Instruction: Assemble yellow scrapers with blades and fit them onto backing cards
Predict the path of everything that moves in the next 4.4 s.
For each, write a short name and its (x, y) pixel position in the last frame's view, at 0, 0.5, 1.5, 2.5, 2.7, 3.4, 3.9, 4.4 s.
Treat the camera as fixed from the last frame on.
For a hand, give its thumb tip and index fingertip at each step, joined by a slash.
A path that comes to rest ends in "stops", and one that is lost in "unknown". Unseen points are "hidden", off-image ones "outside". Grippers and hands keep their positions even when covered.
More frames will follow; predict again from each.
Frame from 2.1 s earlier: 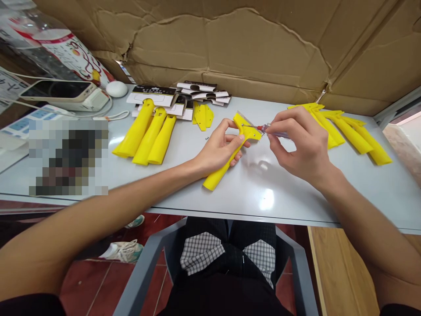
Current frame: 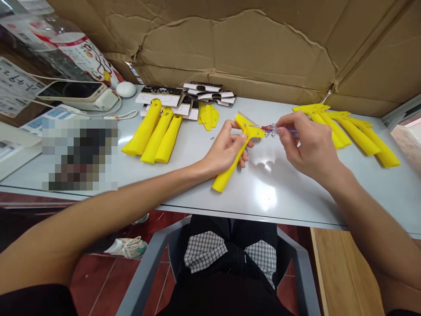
right hand: (280, 130)/(276, 131) (272, 137)/(271, 132) (276, 142)/(266, 136) (282, 134)/(274, 132) (280, 136)/(273, 131) (277, 137)/(279, 131) stops

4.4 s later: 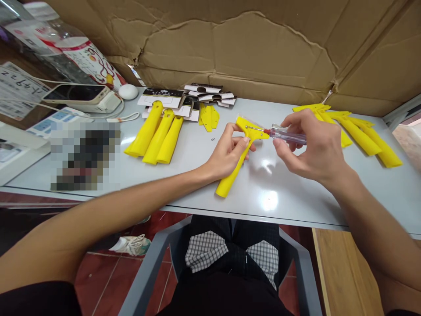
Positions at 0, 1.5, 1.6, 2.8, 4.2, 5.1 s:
right hand: (276, 137)/(278, 135) (281, 130)/(286, 139) (280, 135)/(282, 135) (279, 140)/(272, 138) (279, 137)/(279, 134) (277, 133)/(285, 137)

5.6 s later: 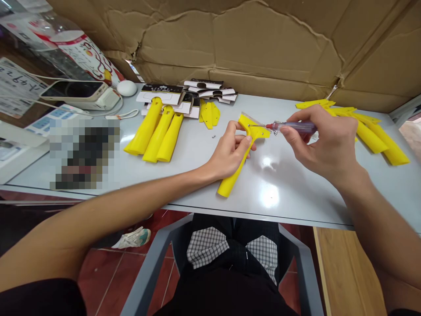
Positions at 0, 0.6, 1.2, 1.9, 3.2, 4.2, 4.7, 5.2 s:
yellow scraper with blade: (241, 158) (242, 159) (241, 158) (241, 159) (241, 158) (237, 148) (239, 148) (242, 150)
screwdriver with clear purple handle: (282, 126) (281, 134) (283, 129) (283, 130) (283, 133) (287, 140) (290, 140) (293, 141)
left hand: (253, 138)/(246, 134) (255, 139)/(248, 135) (255, 140)/(249, 136) (255, 139)/(249, 135) (257, 139)/(248, 135) (251, 130)/(247, 126) (255, 130)/(255, 129) (259, 136)/(255, 130)
right hand: (280, 128)/(287, 130) (281, 138)/(278, 136) (285, 127)/(282, 131) (280, 133)/(282, 129) (283, 135)/(282, 132) (292, 148)/(291, 145) (276, 139)/(275, 129) (276, 136)/(273, 131)

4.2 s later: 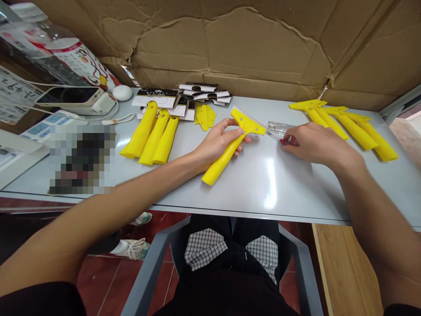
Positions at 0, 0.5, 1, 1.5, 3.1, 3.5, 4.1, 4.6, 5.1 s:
yellow scraper with blade: (232, 148) (234, 149) (236, 151) (246, 145) (259, 139) (273, 120) (277, 115) (296, 102) (297, 101)
screwdriver with clear purple handle: (282, 140) (283, 140) (286, 141) (290, 142) stops
black and white backing card: (198, 87) (198, 87) (198, 87) (198, 87) (203, 71) (247, 122) (244, 146) (249, 147) (251, 148)
left hand: (245, 130)/(241, 127) (248, 131)/(249, 129) (253, 136)/(248, 130) (251, 135)/(237, 130) (201, 67)/(183, 48) (241, 133)/(238, 105) (235, 161)/(247, 126) (243, 161)/(248, 135) (245, 164)/(246, 141)
right hand: (286, 147)/(286, 144) (270, 138)/(269, 129) (270, 136)/(266, 131) (245, 152)/(245, 141) (254, 145)/(258, 135) (264, 128)/(271, 122) (269, 118)/(275, 114) (285, 103)/(301, 102) (288, 98)/(304, 103)

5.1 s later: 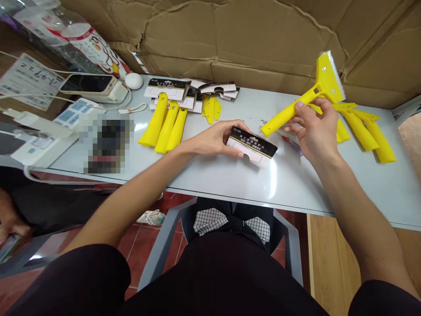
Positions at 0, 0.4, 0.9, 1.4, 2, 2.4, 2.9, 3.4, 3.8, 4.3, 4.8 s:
yellow scraper with blade: (300, 103) (283, 110) (280, 107) (280, 113) (258, 111) (255, 121) (244, 155) (252, 153) (257, 155) (242, 160) (240, 156)
black and white backing card: (252, 146) (254, 137) (258, 146) (257, 140) (248, 131) (245, 138) (249, 136) (256, 131) (262, 128) (242, 138) (242, 129)
left hand: (246, 159)/(248, 138) (249, 148)/(244, 129) (257, 150)/(248, 137) (256, 148)/(240, 140) (257, 148)/(246, 130) (253, 160)/(234, 125) (251, 185)/(229, 145) (258, 191)/(240, 175) (259, 202)/(243, 195) (240, 190)/(246, 171) (232, 163)/(235, 152)
right hand: (291, 100)/(307, 104) (272, 117)/(287, 113) (273, 116)/(280, 105) (266, 120)/(276, 123) (253, 141)/(260, 124) (250, 146)/(259, 131) (253, 140)/(274, 130) (262, 128)/(274, 122) (268, 126)/(280, 121) (252, 134)/(250, 133) (260, 126)/(253, 129)

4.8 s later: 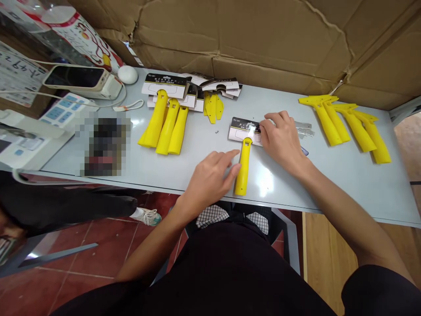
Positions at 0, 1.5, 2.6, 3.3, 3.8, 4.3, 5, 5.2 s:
yellow scraper with blade: (245, 158) (234, 142) (196, 127) (200, 129) (201, 131) (203, 127) (204, 115) (204, 115)
black and white backing card: (248, 132) (243, 123) (193, 104) (199, 109) (202, 110) (205, 109) (207, 98) (206, 96)
bunch of small yellow clamp plates: (213, 106) (213, 106) (234, 106) (255, 119) stops
stack of folded backing cards: (222, 87) (222, 87) (222, 87) (213, 83) (256, 90) (264, 93) stops
left hand: (237, 166)/(239, 154) (235, 143)/(240, 131) (195, 123)/(195, 112) (202, 126)/(202, 121) (206, 126)/(207, 121) (205, 124)/(207, 113) (206, 114)/(210, 104) (209, 116)/(210, 103)
right hand: (264, 127)/(257, 130) (258, 176)/(260, 155) (221, 127)/(226, 122) (219, 88)/(206, 85) (268, 102)/(259, 91) (248, 142)/(243, 137) (237, 151)/(234, 148) (240, 153)/(235, 148)

